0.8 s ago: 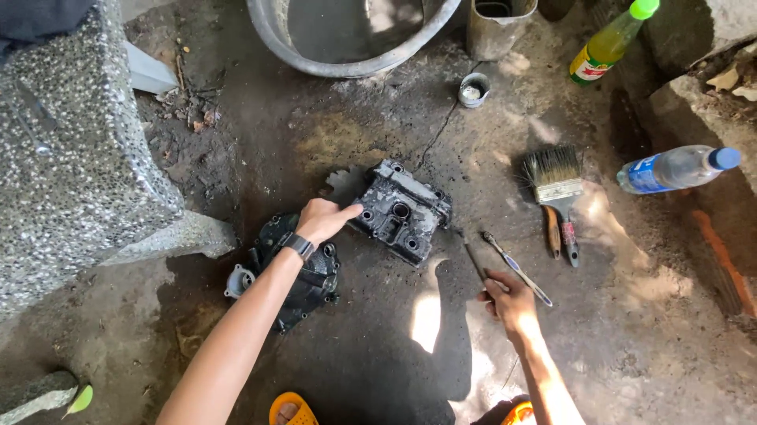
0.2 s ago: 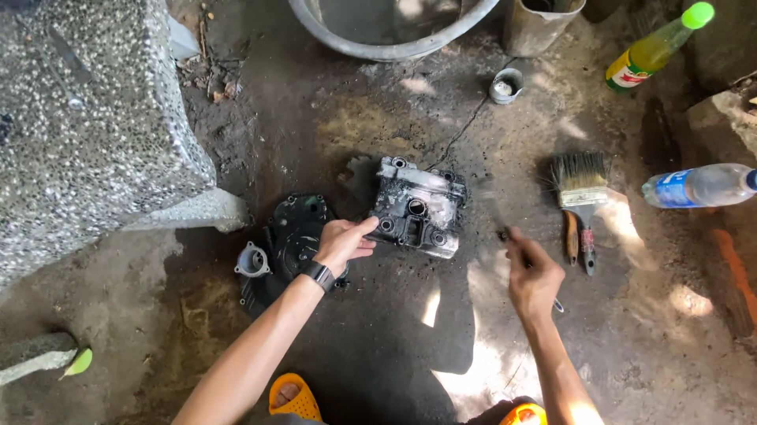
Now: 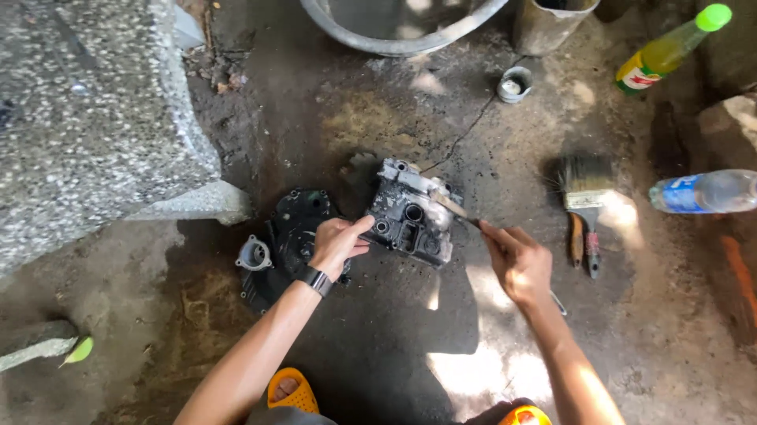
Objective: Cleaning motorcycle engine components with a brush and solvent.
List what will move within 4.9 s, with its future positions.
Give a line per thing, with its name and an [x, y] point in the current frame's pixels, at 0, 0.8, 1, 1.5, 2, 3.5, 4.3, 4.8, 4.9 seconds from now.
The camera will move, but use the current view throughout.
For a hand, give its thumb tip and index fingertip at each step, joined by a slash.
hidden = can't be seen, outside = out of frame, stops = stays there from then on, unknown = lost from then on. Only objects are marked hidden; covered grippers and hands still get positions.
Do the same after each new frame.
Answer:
grey-black cylinder head cover: [413, 214] [417, 210] [416, 211] [417, 211] [413, 211] [391, 178] stops
small grey scrubbing brush: [464, 215] [453, 211] [444, 206] [441, 208] [462, 223] [464, 253] [426, 186] [428, 194] [425, 185]
left hand: [369, 219]/[361, 231] [377, 220]/[362, 225] [375, 218]/[360, 223] [377, 222]/[362, 227] [376, 223]/[360, 227] [366, 152]/[336, 156] [372, 147]/[339, 149] stops
right hand: [490, 235]/[485, 222] [465, 229]/[457, 214] [465, 232]/[457, 217] [461, 230]/[455, 220] [474, 243]/[470, 231] [470, 285]/[473, 263] [436, 218]/[431, 198] [437, 220]/[432, 200] [434, 209]/[428, 191]

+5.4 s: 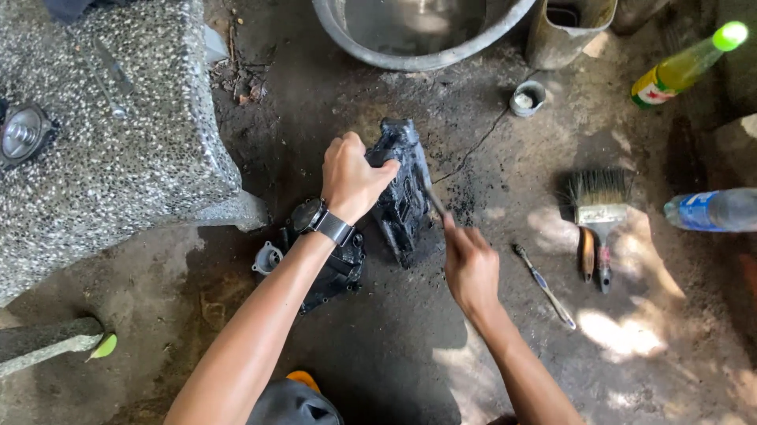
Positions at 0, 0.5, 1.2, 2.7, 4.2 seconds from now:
grey-black cylinder head cover: [401, 190] [403, 188] [403, 187] [403, 192] [393, 219]
small grey scrubbing brush: [440, 209] [445, 219] [448, 227] [438, 204] [430, 353]
left hand: [393, 163]/[362, 160] [393, 163]/[362, 161] [393, 165]/[362, 161] [395, 165]/[364, 155] [404, 180]/[379, 159]
right hand: [450, 234]/[445, 219] [457, 248]/[452, 231] [455, 254]/[459, 230] [447, 229]/[446, 212] [389, 279]/[381, 261]

